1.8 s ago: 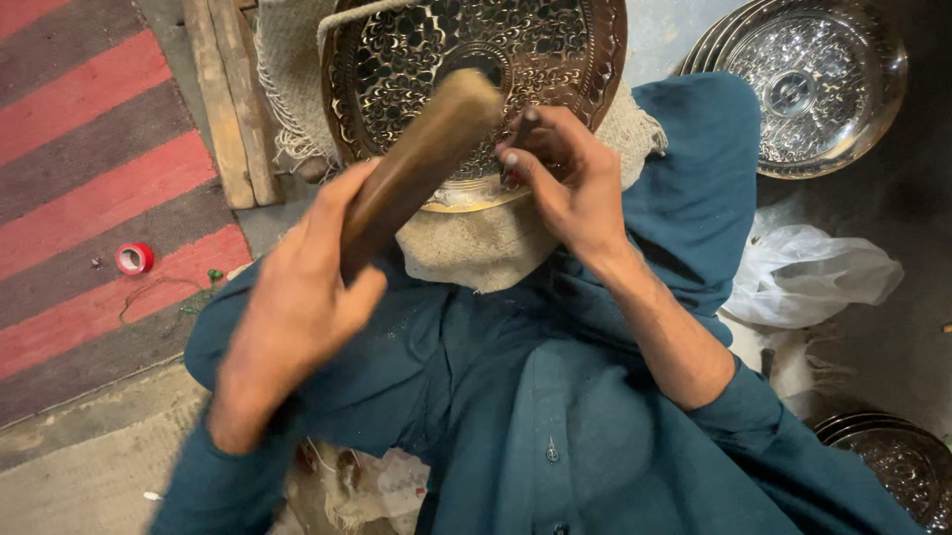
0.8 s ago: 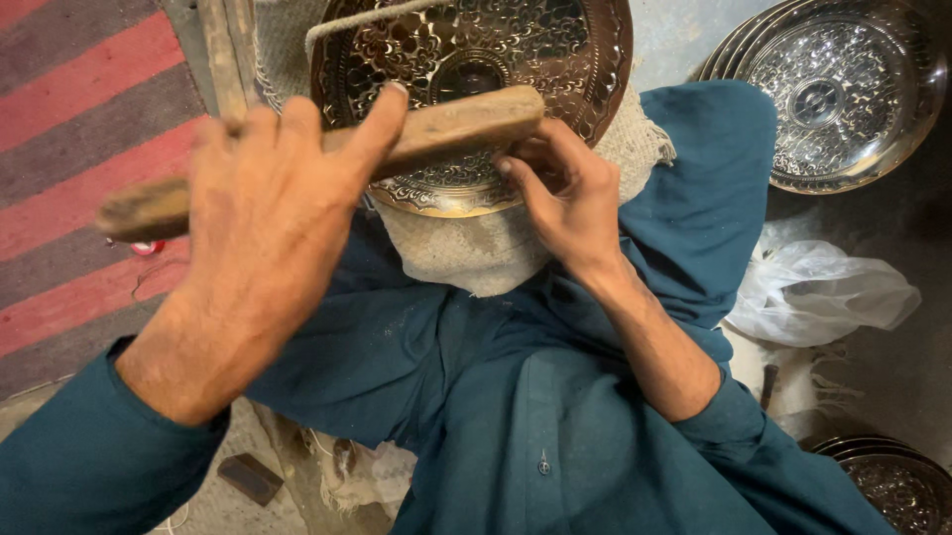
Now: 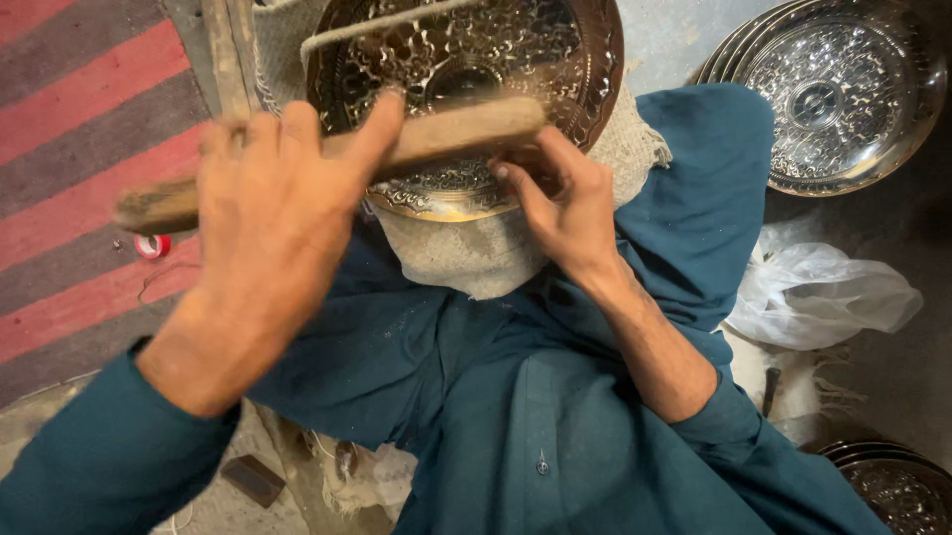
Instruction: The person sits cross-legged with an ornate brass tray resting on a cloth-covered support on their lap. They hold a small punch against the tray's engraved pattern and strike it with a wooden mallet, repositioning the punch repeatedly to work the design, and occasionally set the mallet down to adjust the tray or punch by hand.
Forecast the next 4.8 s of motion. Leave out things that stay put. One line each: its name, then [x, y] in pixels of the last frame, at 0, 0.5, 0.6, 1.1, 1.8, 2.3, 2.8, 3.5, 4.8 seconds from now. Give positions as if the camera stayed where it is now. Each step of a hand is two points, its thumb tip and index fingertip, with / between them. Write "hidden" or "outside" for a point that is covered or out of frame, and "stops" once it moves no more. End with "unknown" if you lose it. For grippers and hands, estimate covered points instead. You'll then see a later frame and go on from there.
wooden mallet stick: [335, 163] [374, 121] [331, 160] [392, 110] [389, 164] [350, 162] [339, 167] [383, 134] [378, 158]
small metal punch with red tape: [507, 166] [505, 151] [507, 157] [510, 150] [522, 150] [518, 158] [517, 159] [520, 149] [527, 147]
left hand: [333, 157]/[387, 76] [331, 167]/[375, 70] [325, 165]/[374, 73] [337, 153]/[394, 55] [357, 217]/[379, 103] [346, 179]/[390, 78] [339, 169]/[385, 83] [349, 174]/[380, 77] [352, 208]/[372, 98]
right hand: [505, 167]/[510, 139] [504, 168]/[509, 131] [503, 168]/[511, 132] [505, 166]/[512, 135] [518, 166]/[526, 128] [516, 166]/[525, 133] [514, 166]/[520, 135] [514, 167]/[519, 130] [525, 162]/[532, 122]

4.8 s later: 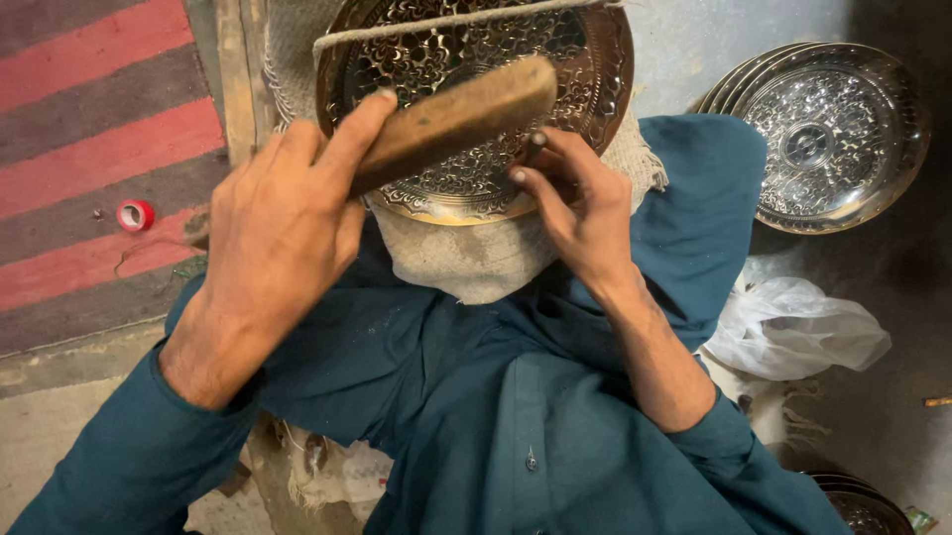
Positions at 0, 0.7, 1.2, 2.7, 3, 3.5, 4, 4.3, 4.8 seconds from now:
wooden mallet stick: [379, 153] [366, 163] [384, 144] [387, 157] [388, 152] [400, 143] [366, 162] [393, 148] [365, 165]
left hand: [348, 200]/[379, 93] [347, 182]/[398, 93] [346, 172]/[392, 88] [353, 211]/[371, 111] [356, 194]/[383, 91] [349, 182]/[394, 93] [347, 168]/[394, 91] [352, 165]/[401, 89] [349, 169]/[398, 84]

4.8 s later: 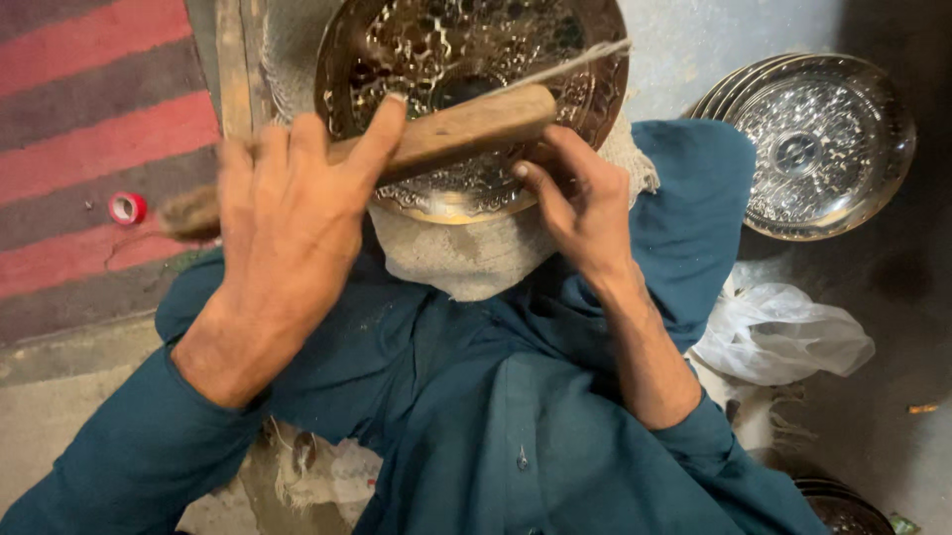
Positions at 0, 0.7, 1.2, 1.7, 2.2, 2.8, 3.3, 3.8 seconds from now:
wooden mallet stick: [360, 160] [323, 165] [398, 406] [440, 384] [440, 384] [440, 384] [440, 384] [432, 378]
small metal punch with red tape: [531, 155] [533, 146] [712, 114] [676, 5] outside [648, 39] [711, 102] [560, 172]
beige rope cord: [498, 91] [498, 91] [498, 91] [486, 140] [437, 5] outside outside outside
left hand: [344, 163]/[395, 79] [317, 177]/[367, 90] [404, 431]/[408, 370] [350, 163]/[331, 121] outside [371, 146]/[349, 128] [356, 142]/[336, 114] [427, 387]/[417, 365]
right hand: [526, 167]/[535, 131] [538, 153]/[545, 125] [684, 98]/[691, 73] outside outside [620, 4]/[613, 2] [708, 107]/[708, 92] [552, 178]/[569, 149]

